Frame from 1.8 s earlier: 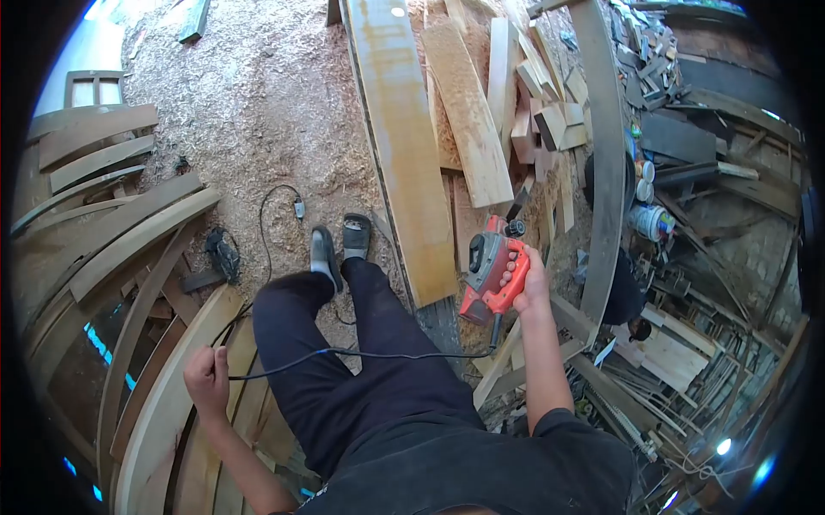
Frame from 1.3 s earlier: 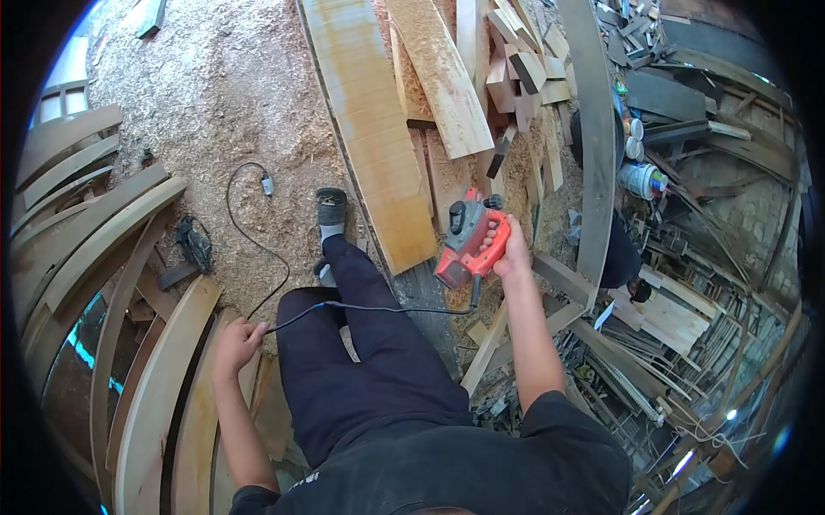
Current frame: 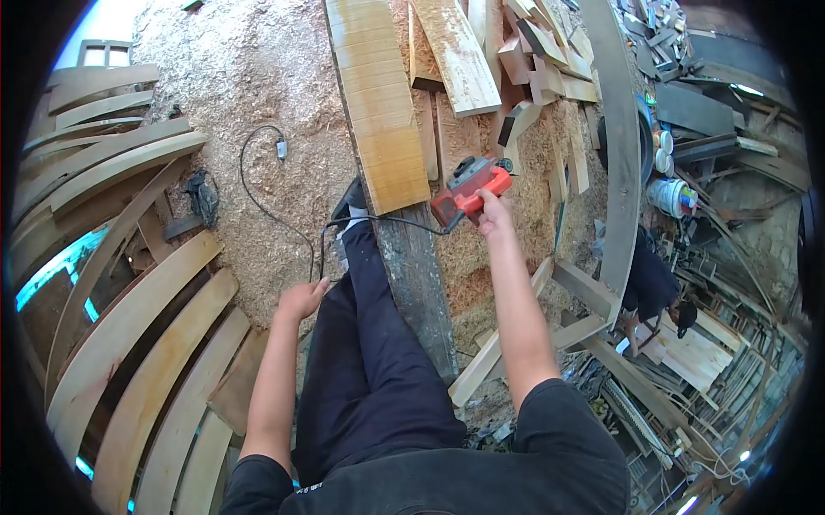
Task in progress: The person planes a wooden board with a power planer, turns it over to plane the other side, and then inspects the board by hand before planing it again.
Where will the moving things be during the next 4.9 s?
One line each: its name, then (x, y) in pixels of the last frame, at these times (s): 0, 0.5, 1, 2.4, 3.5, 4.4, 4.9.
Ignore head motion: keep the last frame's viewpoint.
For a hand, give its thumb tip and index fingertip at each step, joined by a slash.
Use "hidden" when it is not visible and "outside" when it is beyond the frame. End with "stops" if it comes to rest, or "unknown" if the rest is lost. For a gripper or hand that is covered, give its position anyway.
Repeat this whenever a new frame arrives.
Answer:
long yellowish wooden board: (370, 71) (370, 71) (370, 71) outside hidden hidden hidden
black power cord: (355, 219) (364, 231) (351, 224) (200, 341) stops
left hand: (325, 279)/(315, 294) (314, 293)/(305, 303) (325, 280)/(313, 282) (411, 234)/(348, 149) unknown
right hand: (477, 188)/(480, 183) (481, 180)/(486, 176) (464, 187)/(478, 180) (490, 209)/(521, 158) unknown

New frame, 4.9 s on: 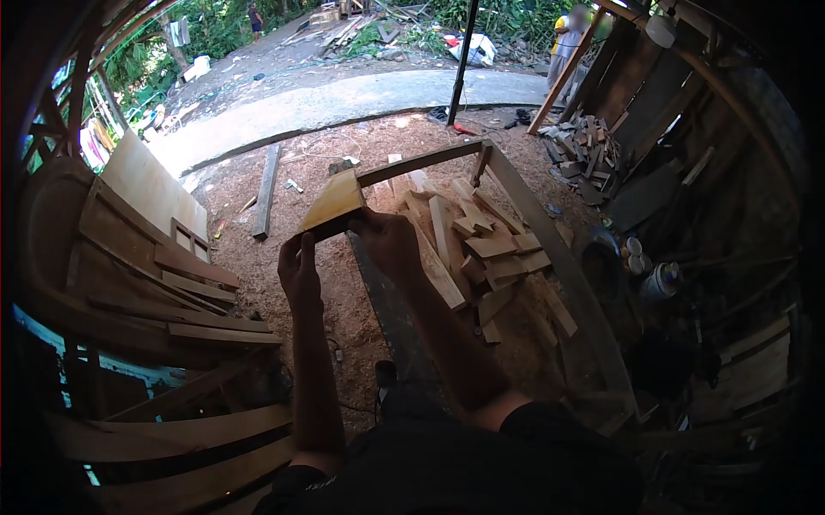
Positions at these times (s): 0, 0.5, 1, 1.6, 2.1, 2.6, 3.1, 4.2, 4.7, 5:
red electric hand planer: (455, 353) (455, 353) (455, 353) (455, 353) (455, 353) (457, 352) (445, 347) (385, 328) (377, 310) (370, 290)
long yellowish wooden board: (335, 203) (334, 206) (377, 235) (381, 280) (387, 261) stops
black power cord: (319, 393) (319, 393) (319, 393) (319, 393) (319, 393) (398, 374) (397, 430) (361, 391) (350, 367) (341, 344)
left hand: (307, 235)/(307, 232) (303, 242)/(305, 239) (386, 308)/(370, 293) (407, 371)/(399, 356) (406, 380)/(392, 367) (385, 413)/(379, 411) (347, 456)/(339, 455) (326, 434)/(325, 438) (316, 409)/(314, 414) (303, 384)/(304, 387)
right hand: (353, 224)/(357, 212) (351, 230)/(354, 217) (420, 296)/(419, 284) (435, 358)/(433, 346) (460, 346)/(469, 340) (465, 336)/(464, 341) (452, 350)/(450, 347) (385, 326)/(389, 337) (376, 309)/(379, 319) (368, 288)/(371, 298)

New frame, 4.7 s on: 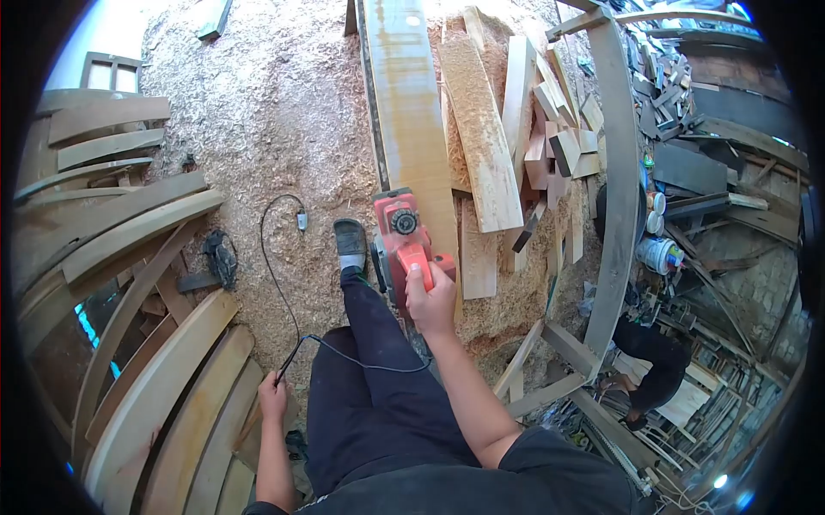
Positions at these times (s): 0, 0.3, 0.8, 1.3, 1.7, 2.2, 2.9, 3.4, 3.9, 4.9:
red electric hand planer: (407, 250) (401, 209) (386, 120) (367, 15) outside (458, 135) (470, 218) (465, 210) (459, 159) (423, 8)
black power cord: (346, 357) (334, 334) (301, 265) (271, 143) (281, 109) (319, 207) (367, 268) (363, 260) (356, 212) (328, 116)
left hand: (282, 376)/(280, 383) (260, 346)/(261, 351) (213, 263)/(216, 280) (187, 132)/(185, 152) (175, 98)/(170, 120) (251, 192)/(235, 215) (320, 260)/(295, 258) (318, 250)/(292, 253) (301, 214)/(275, 224) (205, 129)/(194, 164)
right hand: (413, 266)/(412, 280) (404, 219)/(404, 238) (388, 113)/(387, 136) outside/(364, 11) outside (480, 125)/(471, 144) (493, 230)/(483, 237) (488, 221)/(479, 233) (480, 161)/(470, 172) outside

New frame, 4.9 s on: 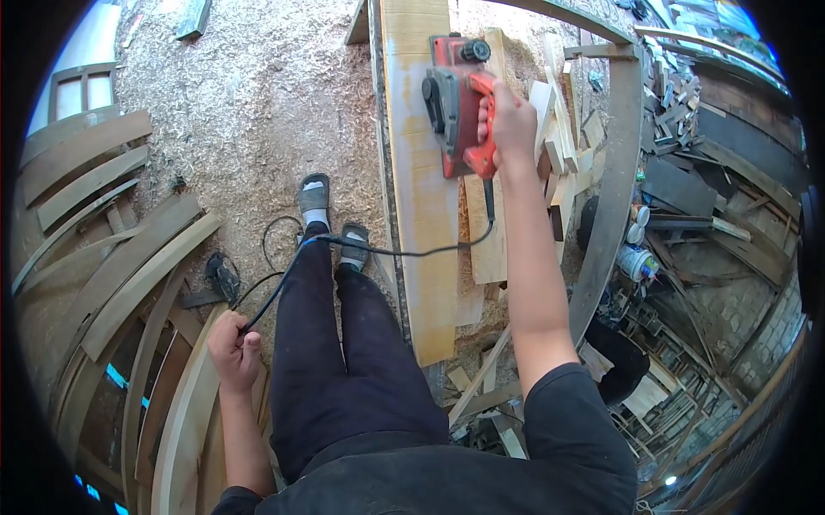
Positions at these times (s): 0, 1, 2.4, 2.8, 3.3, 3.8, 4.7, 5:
red electric hand planer: (462, 107) (453, 307) (436, 133) (446, 96) (497, 334) (485, 354) (478, 333) (477, 327)
black power cord: (355, 245) (369, 357) (337, 251) (336, 240) (359, 363) (369, 370) (375, 338) (319, 333)
left hand: (260, 333)/(246, 336) (359, 398)/(333, 392) (236, 308)/(237, 313) (224, 295)/(225, 301) (301, 361)/(296, 369) (329, 391)/(318, 391) (375, 381)/(366, 372) (398, 389)/(392, 380)
right hand: (499, 82)/(485, 104) (471, 332)/(464, 338) (466, 121)/(454, 144) (483, 71)/(470, 90) (529, 334)/(521, 332) (509, 344)/(507, 351) (494, 333)/(491, 332) (490, 328)/(489, 326)

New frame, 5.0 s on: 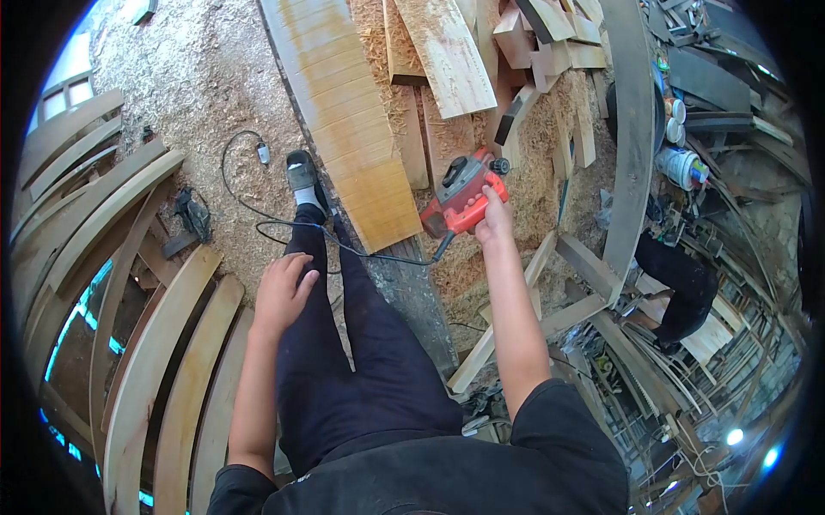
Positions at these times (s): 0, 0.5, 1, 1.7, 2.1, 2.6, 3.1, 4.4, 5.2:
red electric hand planer: (465, 193) (474, 186) (483, 177) (478, 186) stops
long yellowish wooden board: (335, 103) (335, 103) (335, 103) (335, 103) (337, 80) (221, 4) hidden hidden hidden
left hand: (314, 275)/(307, 260) (330, 262)/(326, 245) (333, 256)/(331, 237) (364, 240)/(345, 215) (374, 262)/(343, 225) outside unknown
right hand: (481, 185)/(480, 185) (493, 181)/(493, 181) (500, 168)/(503, 168) (432, 215)/(440, 196) (411, 240)/(421, 209) outside unknown

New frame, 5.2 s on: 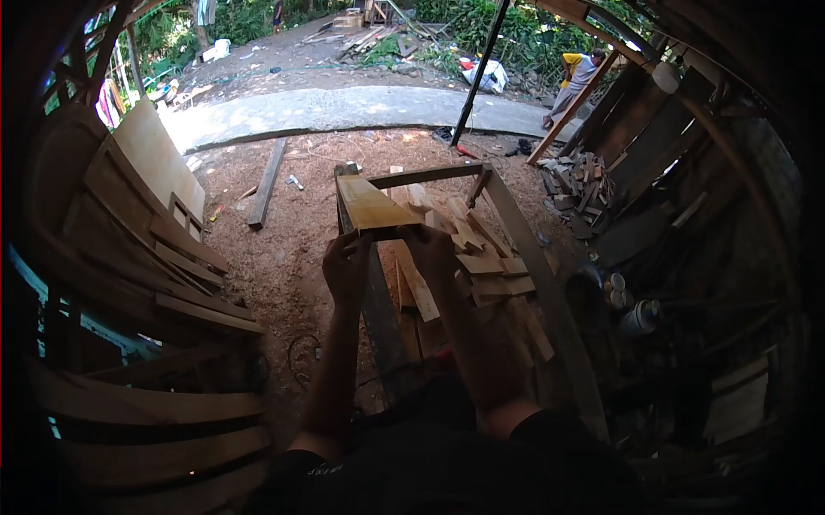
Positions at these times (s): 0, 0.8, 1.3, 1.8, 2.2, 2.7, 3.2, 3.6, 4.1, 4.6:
red electric hand planer: (442, 357) (442, 357) (442, 357) (442, 357) (450, 354) (448, 361) (413, 391) (392, 409) (387, 397) (386, 388)
long yellowish wooden board: (371, 203) (378, 293) (376, 302) (375, 295) stops
black power cord: (299, 380) (299, 380) (299, 380) (391, 348) (399, 362) (374, 416) (346, 455) (337, 439) (333, 432) (333, 424)
left hand: (368, 237)/(359, 232) (386, 372)/(382, 363) (382, 374)/(377, 367) (387, 379)/(380, 379) (389, 399)/(388, 394) (313, 428)/(307, 423) (280, 452)/(272, 456) (275, 456)/(270, 463) (276, 460)/(271, 465) (282, 457)/(278, 463)
right hand: (401, 227)/(409, 226) (409, 363)/(414, 351) (402, 366)/(411, 353) (422, 352)/(434, 346) (455, 337)/(454, 340) (466, 348)/(463, 353) (415, 394)/(417, 396) (396, 409)/(397, 419) (391, 398)/(391, 404) (389, 390)/(389, 398)

